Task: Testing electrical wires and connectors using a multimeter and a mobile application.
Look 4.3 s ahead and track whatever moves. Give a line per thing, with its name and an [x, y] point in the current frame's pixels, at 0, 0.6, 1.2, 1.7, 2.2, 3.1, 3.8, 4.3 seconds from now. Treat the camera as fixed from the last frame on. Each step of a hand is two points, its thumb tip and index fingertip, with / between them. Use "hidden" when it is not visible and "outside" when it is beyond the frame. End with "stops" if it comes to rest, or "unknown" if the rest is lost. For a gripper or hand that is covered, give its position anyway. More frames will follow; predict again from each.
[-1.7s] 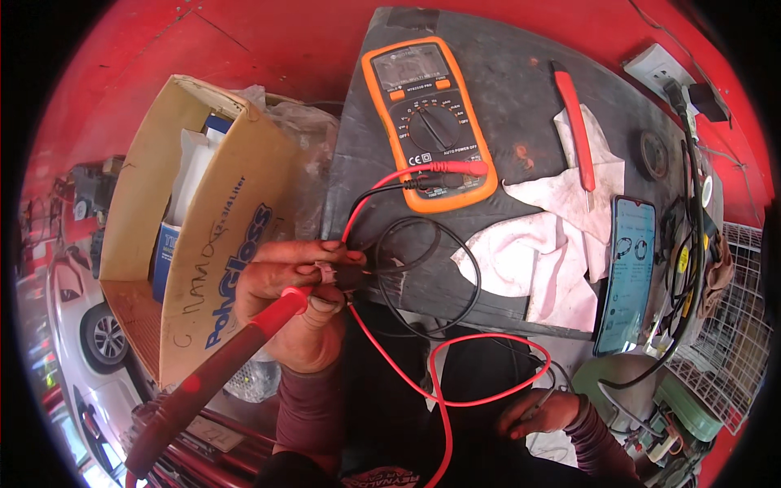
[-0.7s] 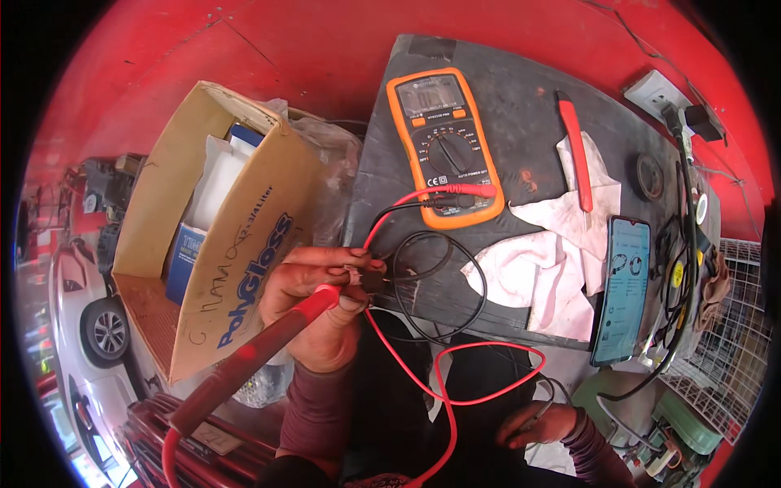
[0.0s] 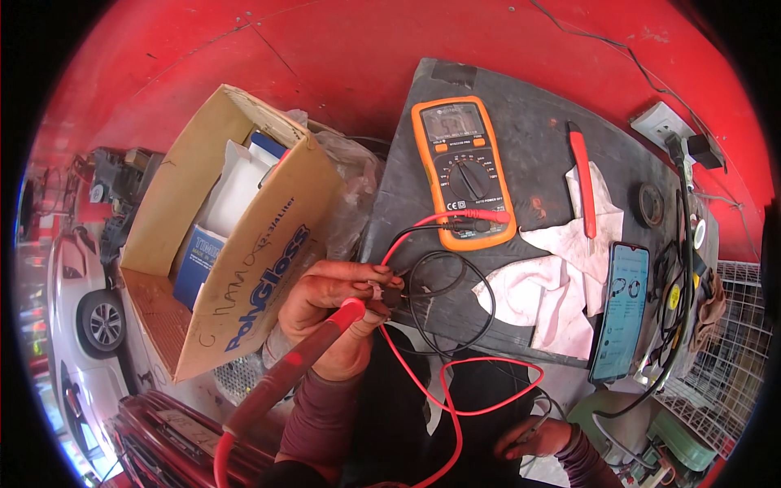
red multimeter probe: [299, 359] [302, 358] [287, 342] [251, 252] [270, 233] [298, 206] [303, 240] [301, 237]
black cable with white connector: [379, 292] [379, 291] [377, 287] [362, 276] [336, 246] [355, 224] [363, 252] [364, 251]
left hand: [380, 306]/[351, 290] [382, 305]/[352, 293] [378, 307]/[354, 289] [322, 277]/[311, 257] [304, 242]/[322, 221] [317, 220]/[326, 211] [337, 242]/[329, 240] [329, 242]/[324, 250]

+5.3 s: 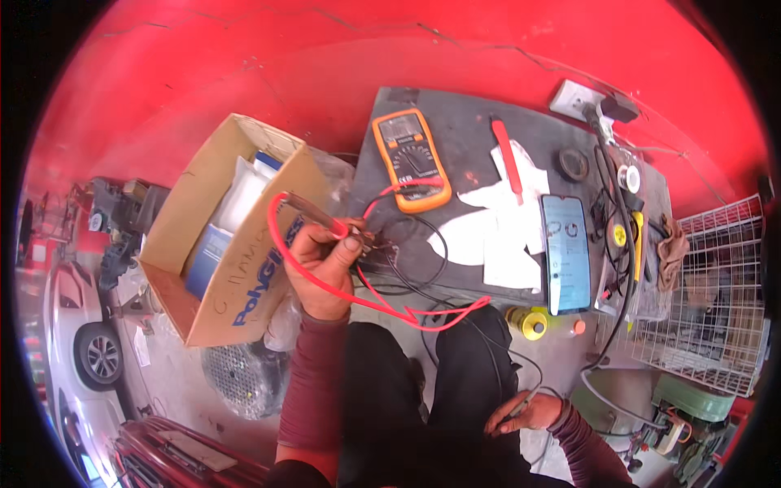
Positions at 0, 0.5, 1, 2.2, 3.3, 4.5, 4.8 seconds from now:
red multimeter probe: [317, 215] [339, 215] [321, 211] [337, 209] [333, 173] [522, 382] [507, 383]
black multimeter probe: [519, 409] [521, 403] [514, 403] [518, 404] [518, 415] [590, 427] [574, 405]
black cable with white connector: [362, 239] [366, 235] [358, 233] [363, 230] [363, 219] [464, 373] [451, 365]
left hand: [351, 240]/[339, 233] [363, 236]/[348, 233] [352, 237]/[334, 235] [359, 235]/[342, 231] [360, 214]/[351, 209] [462, 371]/[463, 369] [460, 371]/[457, 362]
right hand: [500, 432]/[488, 429] [501, 426]/[491, 428] [496, 425]/[485, 425] [502, 425]/[489, 425] [508, 432]/[496, 431] [533, 455]/[554, 395] [514, 417]/[517, 393]

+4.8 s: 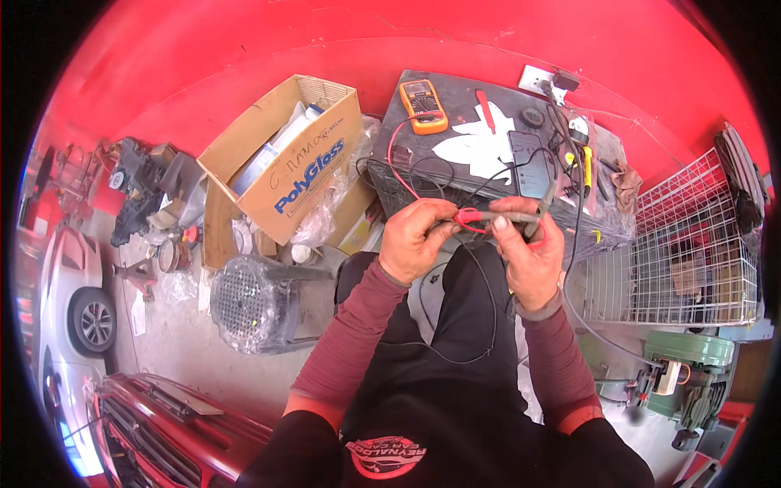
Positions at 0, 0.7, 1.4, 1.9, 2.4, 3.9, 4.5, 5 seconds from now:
red multimeter probe: [491, 216] [467, 166] [471, 173] [488, 194] [484, 200] [477, 231] [464, 238] [450, 242]
black multimeter probe: [541, 212] [510, 131] [516, 147] [542, 183] [540, 192] [523, 249] [489, 257] [461, 271]
black cable with white connector: [449, 220] [434, 204] [435, 205] [438, 204] [440, 200] [436, 196] [434, 195] [430, 203]
left hand: [456, 229]/[454, 214] [445, 233]/[429, 171] [442, 223]/[428, 174] [441, 215]/[444, 192] [447, 214]/[445, 187] [441, 205]/[443, 179] [431, 205]/[439, 179] [428, 206]/[435, 188]
right hand: [497, 220]/[497, 208] [478, 142]/[479, 148] [481, 167]/[479, 170] [498, 198]/[495, 186] [497, 205]/[495, 189] [470, 246]/[478, 225] [457, 251]/[463, 229] [455, 263]/[446, 238]

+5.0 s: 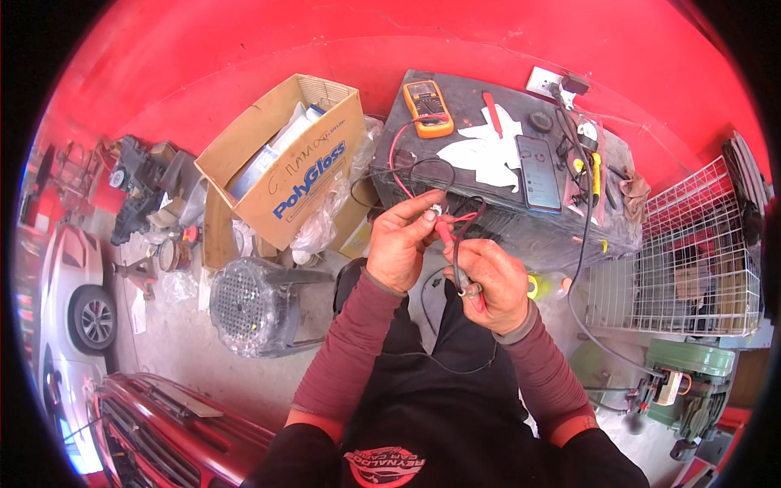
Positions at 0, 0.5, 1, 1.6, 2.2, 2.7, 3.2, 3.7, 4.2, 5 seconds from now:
red multimeter probe: [454, 254] [453, 254] [449, 257] [438, 254] [451, 251] [437, 258] [437, 257] [458, 263] [466, 241] [465, 235]
black multimeter probe: [465, 285] [462, 288] [470, 283] [548, 264] [557, 266] [517, 324] [515, 322] [535, 273] [493, 235] [494, 229]
black cable with white connector: [434, 211] [439, 208] [433, 208] [420, 210] [423, 209] [416, 214] [418, 214] [431, 217] [429, 206] [431, 202]
left hand: [432, 215]/[439, 195] [434, 211]/[445, 194] [441, 226]/[441, 191] [429, 228]/[430, 197] [437, 224]/[430, 196] [423, 228]/[426, 201] [424, 229]/[427, 201] [448, 238]/[436, 204] [444, 225]/[433, 191] [444, 215]/[434, 188]
right hand: [459, 276]/[451, 252] [456, 279]/[452, 252] [459, 281]/[458, 247] [569, 233]/[540, 234] [559, 274]/[549, 259] [503, 350]/[501, 341] [504, 345]/[502, 337] [512, 290]/[507, 283] [480, 249]/[475, 242] [477, 242]/[473, 237]

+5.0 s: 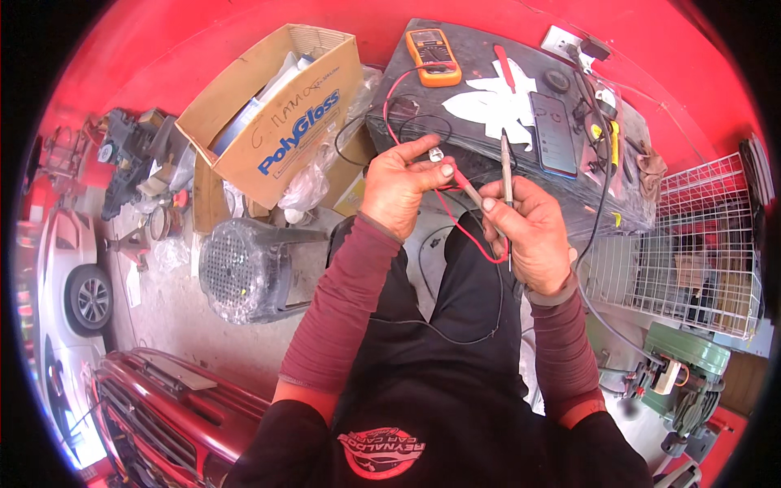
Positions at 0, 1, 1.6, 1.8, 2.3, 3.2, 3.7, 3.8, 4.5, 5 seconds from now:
red multimeter probe: [473, 194] [473, 190] [460, 186] [458, 190] [457, 192] stops
black multimeter probe: [508, 189] [508, 185] [553, 207] [559, 255] [525, 299] [525, 303] [541, 315] [539, 315] [527, 314] [525, 313]
black cable with white connector: [436, 155] [437, 149] [421, 145] [419, 144] [419, 147] [420, 153] stops
left hand: [450, 170]/[439, 140] [449, 162]/[438, 135] [428, 156]/[427, 134] [423, 154]/[424, 131] unknown
right hand: [488, 202]/[483, 196] [490, 193]/[485, 192] [543, 217]/[538, 205] [552, 268]/[551, 254] [508, 322]/[513, 307] [508, 325]/[513, 310] [521, 323]/[530, 311] [521, 321]/[527, 310] [509, 323]/[514, 314] [507, 324]/[511, 315]

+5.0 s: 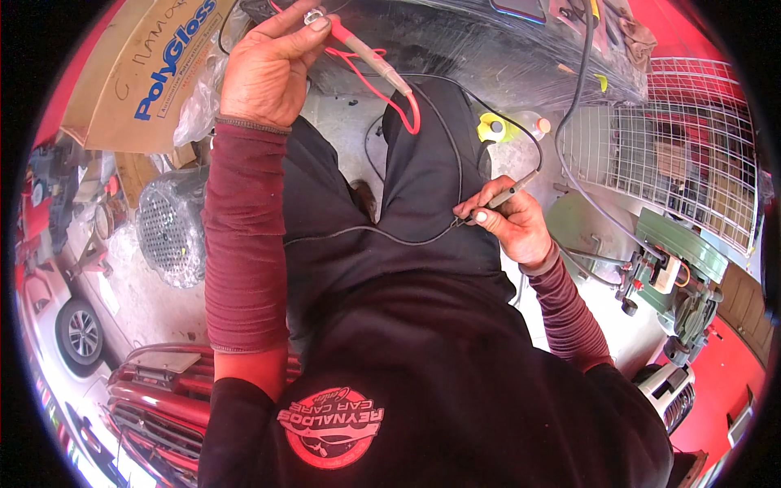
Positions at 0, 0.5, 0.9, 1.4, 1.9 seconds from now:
red multimeter probe: [372, 60] [369, 77] [382, 18] hidden outside
black multimeter probe: [499, 199] [529, 179] [443, 11] hidden outside
black cable with white connector: [314, 18] [321, 32] outside hidden hidden
left hand: [316, 22]/outside [329, 45]/[324, 15] outside unknown
right hand: [477, 214]/[482, 202] [506, 190]/[511, 181] [410, 43]/[403, 18] unknown

